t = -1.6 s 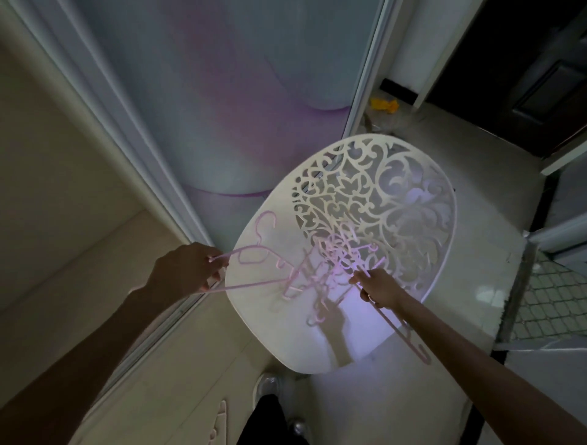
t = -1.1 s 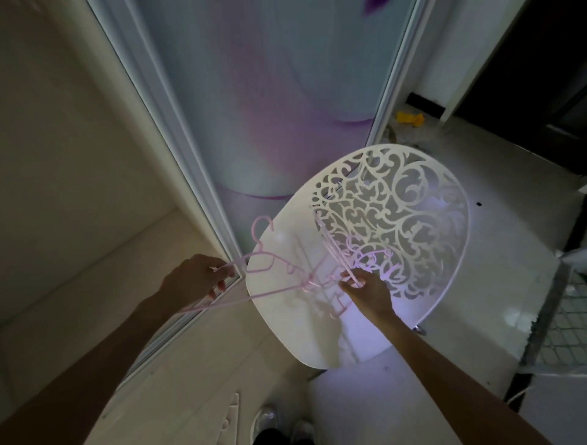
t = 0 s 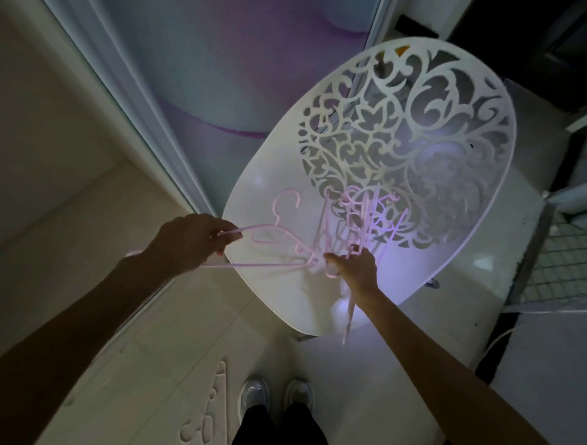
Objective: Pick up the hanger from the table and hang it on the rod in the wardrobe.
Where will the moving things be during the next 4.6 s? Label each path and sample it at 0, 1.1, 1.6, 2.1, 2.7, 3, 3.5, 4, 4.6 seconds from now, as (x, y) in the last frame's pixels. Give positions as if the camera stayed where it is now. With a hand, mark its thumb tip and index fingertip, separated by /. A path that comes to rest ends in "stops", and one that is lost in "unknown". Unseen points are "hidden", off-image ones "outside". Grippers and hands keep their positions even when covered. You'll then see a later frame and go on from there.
pale pink plastic hanger: (358, 266) outside hidden hidden hidden hidden hidden hidden hidden

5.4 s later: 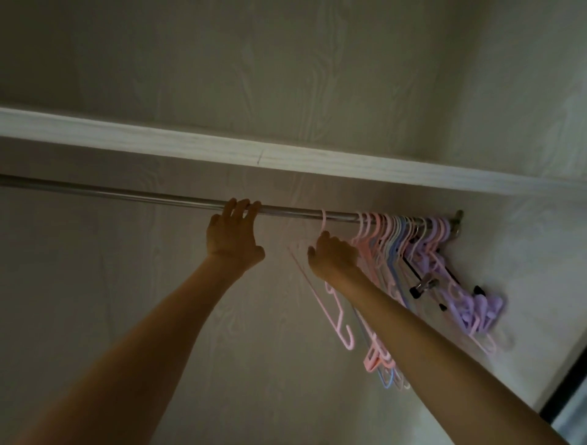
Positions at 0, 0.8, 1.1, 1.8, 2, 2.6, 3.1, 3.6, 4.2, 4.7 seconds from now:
pink plastic hanger: (326, 286) (359, 282) (363, 295) hidden hidden hidden hidden hidden hidden hidden
left hand: (260, 244)/(256, 195) (253, 256)/(254, 204) (295, 333)/(299, 303) outside outside outside outside outside outside outside
right hand: (315, 244)/(325, 236) (358, 247)/(362, 214) (417, 328)/(409, 311) unknown

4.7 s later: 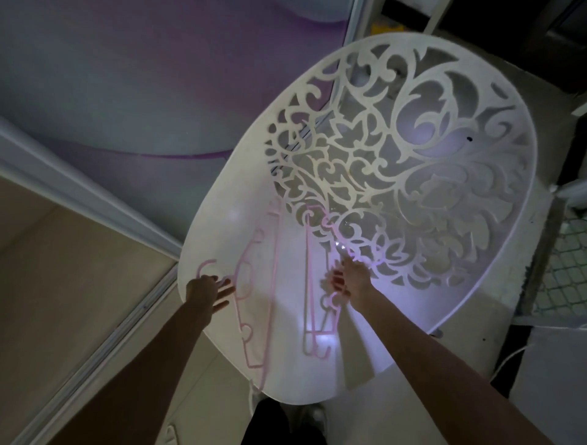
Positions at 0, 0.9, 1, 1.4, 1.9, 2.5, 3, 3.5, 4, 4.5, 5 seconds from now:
pink plastic hanger: (323, 280) (381, 250) (380, 245) (354, 247) (335, 290) outside hidden hidden hidden hidden hidden
pink plastic hanger: (257, 289) (266, 302) (267, 295) (266, 292) (260, 318) hidden hidden hidden hidden hidden hidden
left hand: (209, 282)/(225, 277) (295, 232)/(297, 207) (298, 229)/(292, 202) (246, 283)/(193, 287) (236, 303)/(241, 304) unknown
right hand: (343, 255)/(340, 269) (383, 218)/(382, 217) (383, 222)/(385, 220) (361, 235)/(356, 231) (334, 267)/(325, 273) unknown

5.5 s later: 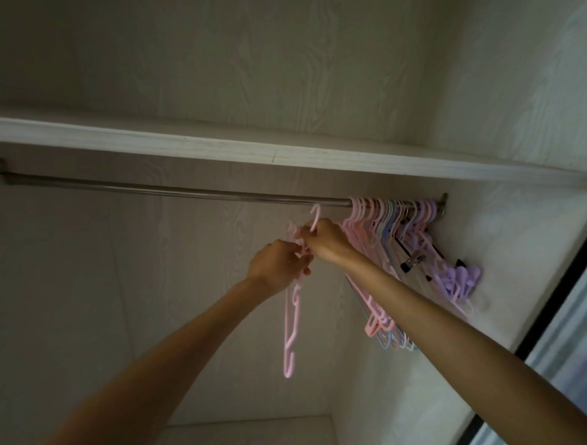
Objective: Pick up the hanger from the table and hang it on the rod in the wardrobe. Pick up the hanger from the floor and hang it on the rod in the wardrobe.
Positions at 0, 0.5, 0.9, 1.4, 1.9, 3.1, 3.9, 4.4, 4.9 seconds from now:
pink plastic hanger: (295, 289) (330, 243) (330, 261) (332, 259) (348, 261) hidden hidden hidden hidden
left hand: (310, 249)/(309, 257) (255, 233)/(251, 189) (260, 239)/(252, 188) (259, 242)/(251, 190) (257, 248)/(246, 198) outside outside outside outside
right hand: (298, 224)/(298, 240) (328, 199)/(337, 180) (313, 215)/(322, 185) (325, 225)/(328, 200) (340, 234)/(351, 203) outside outside outside outside

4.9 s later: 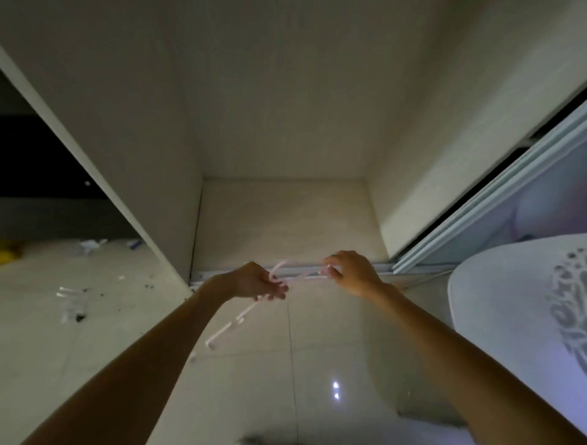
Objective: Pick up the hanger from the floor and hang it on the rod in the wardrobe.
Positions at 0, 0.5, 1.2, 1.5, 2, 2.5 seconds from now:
light pink plastic hanger: (261, 295) outside hidden outside outside outside
left hand: (282, 291)/(281, 293) outside outside outside outside outside
right hand: (329, 267)/(322, 261) outside/(424, 11) outside outside outside outside

